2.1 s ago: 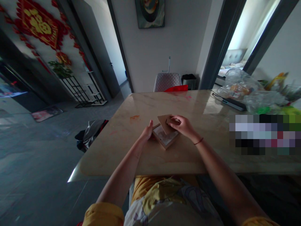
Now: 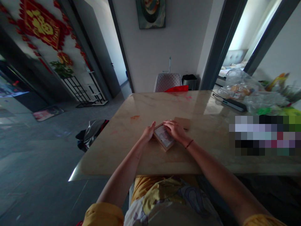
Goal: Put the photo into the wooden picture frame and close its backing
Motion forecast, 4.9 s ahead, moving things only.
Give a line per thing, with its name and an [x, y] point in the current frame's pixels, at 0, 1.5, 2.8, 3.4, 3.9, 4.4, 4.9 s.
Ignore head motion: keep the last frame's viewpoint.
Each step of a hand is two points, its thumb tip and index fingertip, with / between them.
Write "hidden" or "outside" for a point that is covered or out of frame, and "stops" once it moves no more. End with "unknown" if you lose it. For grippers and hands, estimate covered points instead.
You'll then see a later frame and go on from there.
portrait photo: [165, 135] [168, 129] hidden [169, 121] [163, 129] [161, 130] [162, 127]
left hand: [156, 121]/[157, 133] [155, 122]/[158, 133] [158, 131]/[157, 136] [155, 121]/[156, 128] [161, 123]/[160, 127] [159, 121]/[160, 124] [155, 119]/[158, 122]
right hand: [165, 126]/[161, 126] [173, 119]/[168, 119] unknown

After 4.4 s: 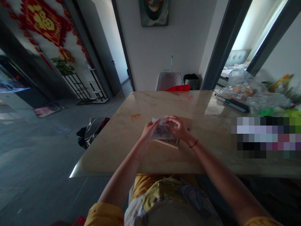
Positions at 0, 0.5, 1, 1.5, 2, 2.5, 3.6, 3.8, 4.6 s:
portrait photo: [163, 129] [163, 126] [163, 128] [164, 128] [163, 128] [163, 128] [168, 129] [166, 123] [165, 120]
right hand: [167, 124]/[165, 124] [165, 125]/[163, 120] [164, 125]/[163, 122] [165, 123]/[164, 122] [165, 124]/[163, 123] [165, 125]/[163, 123] [172, 117]/[172, 115] [173, 116]/[174, 115] [174, 116]/[174, 120]

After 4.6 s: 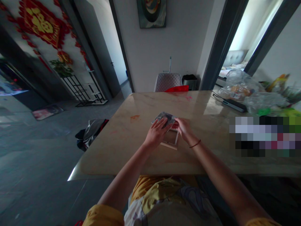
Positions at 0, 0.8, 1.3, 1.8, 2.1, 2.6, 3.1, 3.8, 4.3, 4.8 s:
portrait photo: [164, 121] [167, 120] [171, 127] [175, 120] [172, 120] [169, 127] [169, 129] stops
left hand: [165, 130]/[172, 124] [156, 120]/[155, 115] [165, 151]/[164, 123] [168, 143]/[161, 121] [168, 139]/[158, 120] [167, 144]/[161, 121] [166, 143]/[161, 125] [166, 144]/[161, 125] [168, 144]/[162, 125] [168, 145]/[164, 125]
right hand: [173, 117]/[173, 121] [175, 118]/[175, 111] [177, 123]/[175, 119] [181, 119]/[181, 117] [179, 117]/[177, 114] [175, 122]/[172, 119] [175, 123]/[171, 121] [175, 125]/[171, 124] [177, 126]/[171, 124] [174, 125]/[172, 123]

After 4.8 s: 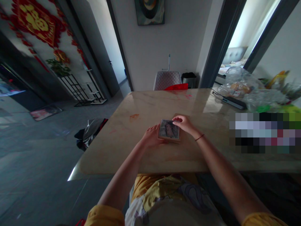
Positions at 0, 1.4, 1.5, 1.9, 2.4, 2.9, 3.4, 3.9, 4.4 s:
left hand: [168, 143]/[163, 124] [170, 134]/[164, 122] [170, 134]/[165, 123] [170, 136]/[165, 124] [170, 135]/[165, 124] [170, 135]/[163, 124] stops
right hand: [173, 123]/[172, 122] [178, 125]/[172, 117] [176, 125]/[171, 119] [178, 127]/[175, 123] [175, 124]/[175, 121] [174, 125]/[174, 121] stops

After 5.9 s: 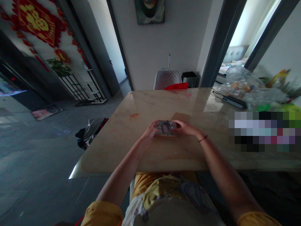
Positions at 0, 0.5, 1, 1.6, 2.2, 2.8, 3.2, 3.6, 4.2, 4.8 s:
brown backing board: [181, 119] [180, 118] [185, 109] [174, 125] [168, 127] stops
left hand: [160, 128]/[161, 120] [157, 128]/[158, 126] [158, 126]/[158, 127] [156, 121]/[157, 124] [158, 125]/[155, 122] [166, 134]/[162, 122] [165, 133]/[160, 123] [165, 133]/[159, 123] [164, 133]/[160, 128] [165, 133]/[160, 127]
right hand: [171, 129]/[170, 122] [179, 122]/[185, 118] [188, 110]/[187, 111] [178, 112]/[176, 115] [173, 122]/[173, 120] [172, 127]/[172, 120] [173, 130]/[171, 121] [175, 126]/[173, 121] [175, 124]/[175, 125] [176, 124]/[175, 126]

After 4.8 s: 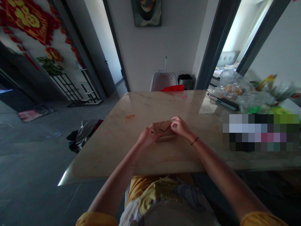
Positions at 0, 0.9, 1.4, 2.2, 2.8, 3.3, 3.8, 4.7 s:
wooden picture frame: [165, 131] [166, 131] [164, 126] [164, 124] [159, 122] [163, 121] [163, 126] [160, 130]
brown backing board: [164, 129] [166, 129] [164, 125] [164, 123] [159, 121] hidden hidden [160, 129]
left hand: [161, 135]/[156, 129] [156, 131]/[157, 134] [154, 127]/[155, 128] [154, 124]/[154, 120] [153, 121]/[152, 120] [156, 122]/[154, 119] [154, 121]/[154, 121] [154, 125]/[151, 120]
right hand: [172, 126]/[171, 128] [173, 122]/[172, 125] [170, 121]/[170, 121] [171, 117]/[168, 115] [167, 127]/[160, 118] [165, 126]/[164, 123] [165, 129]/[163, 128] [167, 137]/[159, 128]

